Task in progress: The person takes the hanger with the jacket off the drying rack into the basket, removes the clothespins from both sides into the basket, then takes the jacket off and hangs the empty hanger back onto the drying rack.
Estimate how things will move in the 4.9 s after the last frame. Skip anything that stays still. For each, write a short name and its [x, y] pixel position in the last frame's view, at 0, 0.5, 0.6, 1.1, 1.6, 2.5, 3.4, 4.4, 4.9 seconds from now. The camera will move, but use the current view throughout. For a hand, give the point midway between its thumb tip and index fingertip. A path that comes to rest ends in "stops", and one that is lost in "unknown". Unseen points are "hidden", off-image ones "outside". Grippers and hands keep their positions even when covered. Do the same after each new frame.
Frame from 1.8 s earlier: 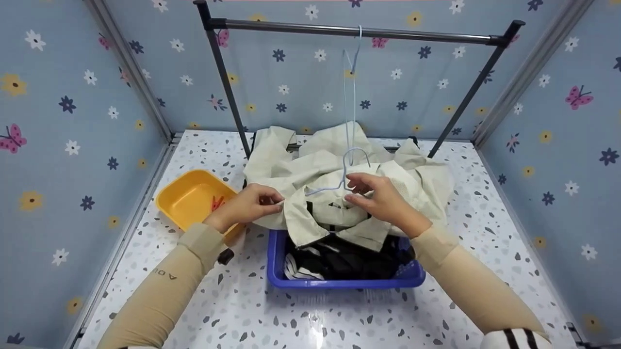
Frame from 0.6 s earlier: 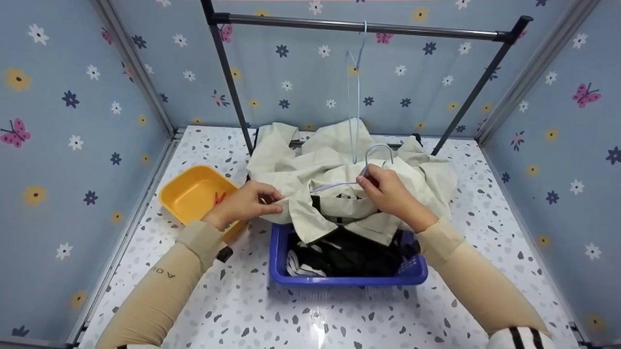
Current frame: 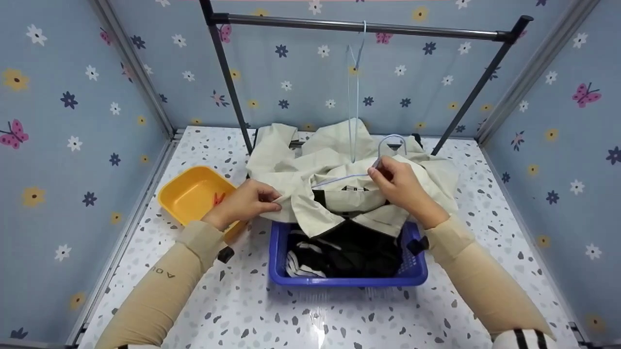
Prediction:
light blue wire hanger: [369, 180] [380, 174] [380, 174] [380, 175] [376, 178] [375, 178] [363, 173] [332, 161] [304, 143]
left hand: [275, 203] [274, 203] [273, 203] [277, 190] [286, 197] [281, 200] [285, 203] [289, 207] [289, 209]
right hand: [365, 170] [376, 165] [377, 164] [377, 166] [374, 168] [375, 168] [366, 159] [334, 141] [305, 119]

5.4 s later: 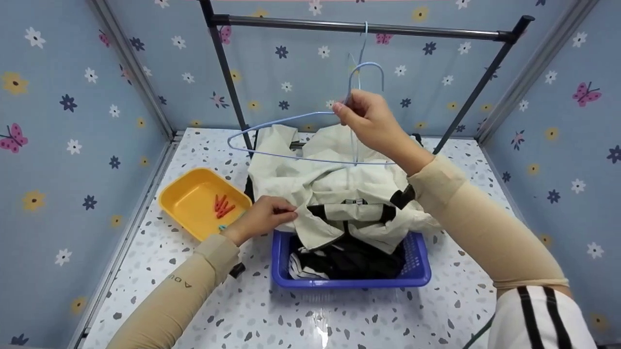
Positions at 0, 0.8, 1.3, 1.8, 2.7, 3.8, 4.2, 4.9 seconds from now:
light blue wire hanger: [335, 131] [393, 125] [414, 132] [431, 132] [426, 106] [416, 94] [408, 98] [412, 95]
right hand: [329, 108] [388, 99] [406, 98] [418, 96] [418, 73] [410, 56] [403, 65] [415, 76]

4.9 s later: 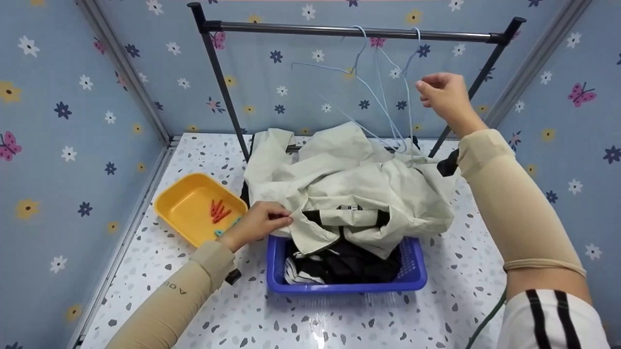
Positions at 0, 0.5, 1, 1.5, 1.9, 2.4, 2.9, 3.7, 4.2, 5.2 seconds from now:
left hand: [287, 217] [288, 217] [287, 216] [289, 211] [290, 212] [295, 212] [302, 215] [299, 256] [302, 259] [304, 226]
right hand: [409, 79] [414, 102] [418, 125] [411, 157] [402, 183] [383, 215] [376, 211] [359, 253] [363, 265] [387, 196]

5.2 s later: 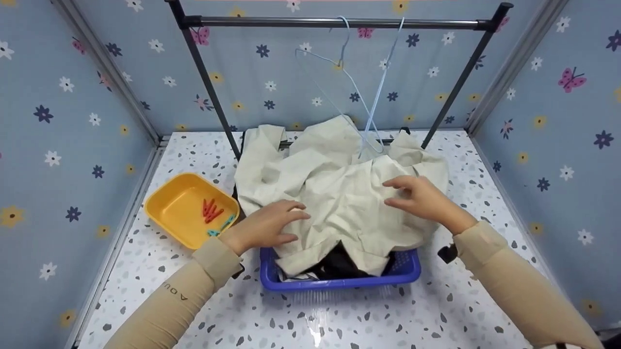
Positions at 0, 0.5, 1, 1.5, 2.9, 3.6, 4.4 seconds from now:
cream jacket with black lining: [340, 192] [340, 192] [340, 192] [338, 191] [332, 192] [327, 195] [325, 194]
left hand: [297, 223] [273, 200] [274, 203] [273, 204] [275, 205] [275, 206] [256, 178]
right hand: [378, 189] [412, 163] [431, 165] [429, 171] [391, 167] [349, 231] [342, 254]

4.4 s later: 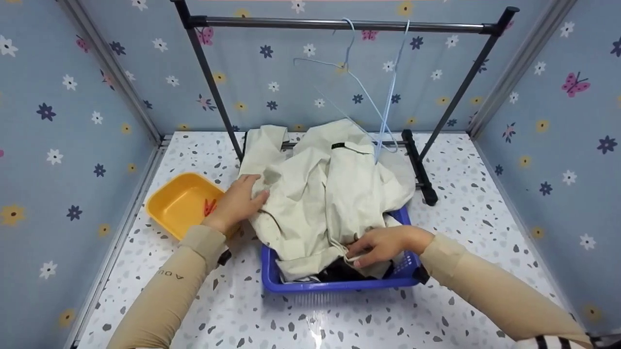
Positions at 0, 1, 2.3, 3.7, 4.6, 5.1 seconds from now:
cream jacket with black lining: [328, 196] [329, 196] [333, 201] [337, 202] stops
left hand: [258, 179] [241, 181] [290, 178] [315, 199] [309, 220] [308, 220]
right hand: [344, 256] [345, 258] [345, 256] [335, 215] [351, 188] [399, 166]

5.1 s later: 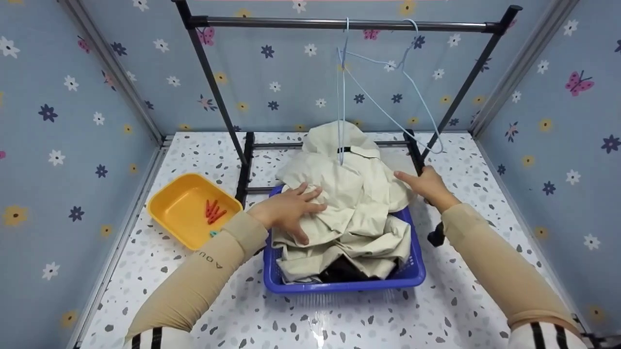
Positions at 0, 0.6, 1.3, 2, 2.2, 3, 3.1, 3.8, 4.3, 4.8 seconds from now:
cream jacket with black lining: [343, 204] [343, 205] [345, 203] [343, 202] [340, 204] [334, 212] [334, 212] [335, 211] stops
right hand: [401, 166] [402, 173] [395, 153] [367, 165] [357, 182] [350, 222] [351, 227] [350, 241] [359, 184] [363, 166]

